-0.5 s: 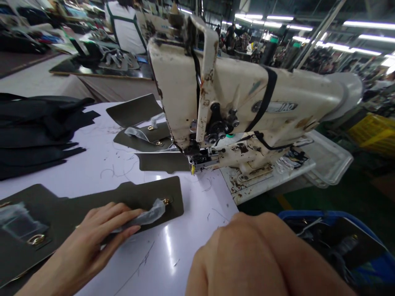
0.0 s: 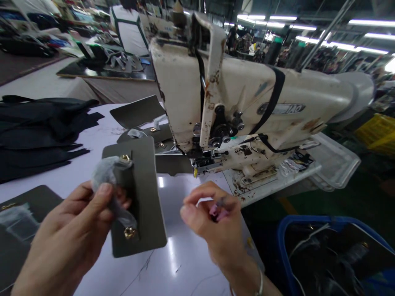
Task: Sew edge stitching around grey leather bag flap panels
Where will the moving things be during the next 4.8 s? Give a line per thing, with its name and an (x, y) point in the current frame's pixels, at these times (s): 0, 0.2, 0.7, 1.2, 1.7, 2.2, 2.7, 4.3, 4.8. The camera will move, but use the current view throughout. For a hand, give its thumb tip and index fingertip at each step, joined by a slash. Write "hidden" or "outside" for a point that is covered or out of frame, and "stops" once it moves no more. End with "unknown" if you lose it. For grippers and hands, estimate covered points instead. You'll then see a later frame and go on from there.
grey leather flap panel with wrapped handle: (135, 197) (139, 193) (153, 185) (156, 153) (156, 146) (159, 149) (155, 148) (136, 194) (139, 193)
pink thread snips: (218, 209) (187, 212) (195, 192) (205, 180) (206, 177) (205, 178) (200, 180) (207, 181) (208, 180)
left hand: (119, 188)/(117, 186) (118, 180)/(120, 177) (152, 188)/(158, 186) (161, 158)/(159, 154) (167, 150)/(164, 145) (168, 149)/(166, 147) (166, 148)/(163, 146) (164, 220)/(160, 199) (173, 214)/(163, 191)
right hand: (176, 214)/(179, 208) (158, 219)/(166, 200) (167, 194)/(167, 188) (189, 174)/(183, 189) (191, 167)/(183, 181) (191, 168)/(183, 183) (187, 167)/(180, 182) (193, 173)/(200, 189) (195, 172)/(202, 187)

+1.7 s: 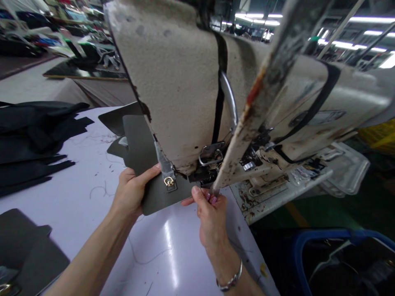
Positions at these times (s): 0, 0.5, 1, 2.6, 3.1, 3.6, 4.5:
grey leather flap panel with wrapped handle: (168, 196) (168, 196) (168, 196) (168, 196) (168, 196) (168, 196) (147, 168)
grey leather flap panel with wrapped handle: (151, 164) (155, 167) (150, 166) (125, 228) (129, 227) (163, 214) (135, 227)
pink thread snips: (213, 198) (212, 199) (206, 201) (214, 202) (215, 200) (222, 203) (167, 194)
left hand: (165, 167)/(162, 158) (166, 164)/(164, 160) (163, 163)/(160, 159) (163, 247)/(158, 221) (173, 240)/(161, 214) unknown
right hand: (194, 186)/(186, 204) (194, 187)/(186, 205) (190, 186)/(182, 204) (198, 193)/(206, 214) (199, 191)/(208, 210) (206, 193)/(208, 209) (175, 181)/(156, 181)

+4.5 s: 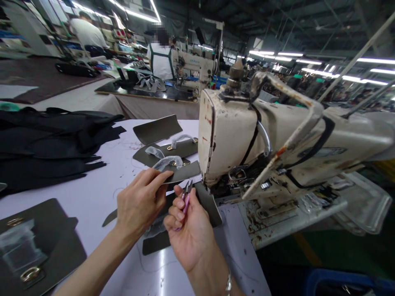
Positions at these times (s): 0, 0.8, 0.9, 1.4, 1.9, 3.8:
grey leather flap panel with wrapped handle: (173, 176) (172, 135) stops
grey leather flap panel with wrapped handle: (165, 226) (165, 226) (188, 208) (186, 227) (186, 223) (187, 217)
pink thread snips: (185, 201) (225, 226) (237, 220) (232, 212) (236, 210) (234, 224)
left hand: (165, 182)/(171, 173) (184, 168)/(182, 168) (200, 215)/(196, 221) (203, 230)/(202, 245) (206, 226)/(206, 244) (177, 244)/(177, 222)
right hand: (192, 191)/(179, 188) (202, 218)/(203, 221) (215, 212)/(218, 213) (218, 205)/(217, 220) (217, 214)/(215, 211) (216, 220)/(219, 240)

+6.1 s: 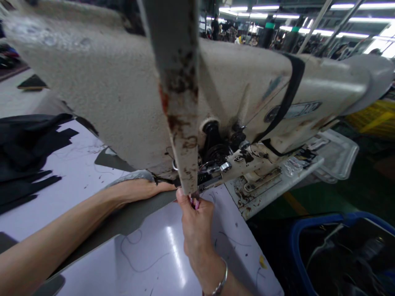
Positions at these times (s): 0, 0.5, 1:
grey leather flap panel with wrapped handle: (117, 215) (121, 222) (140, 236)

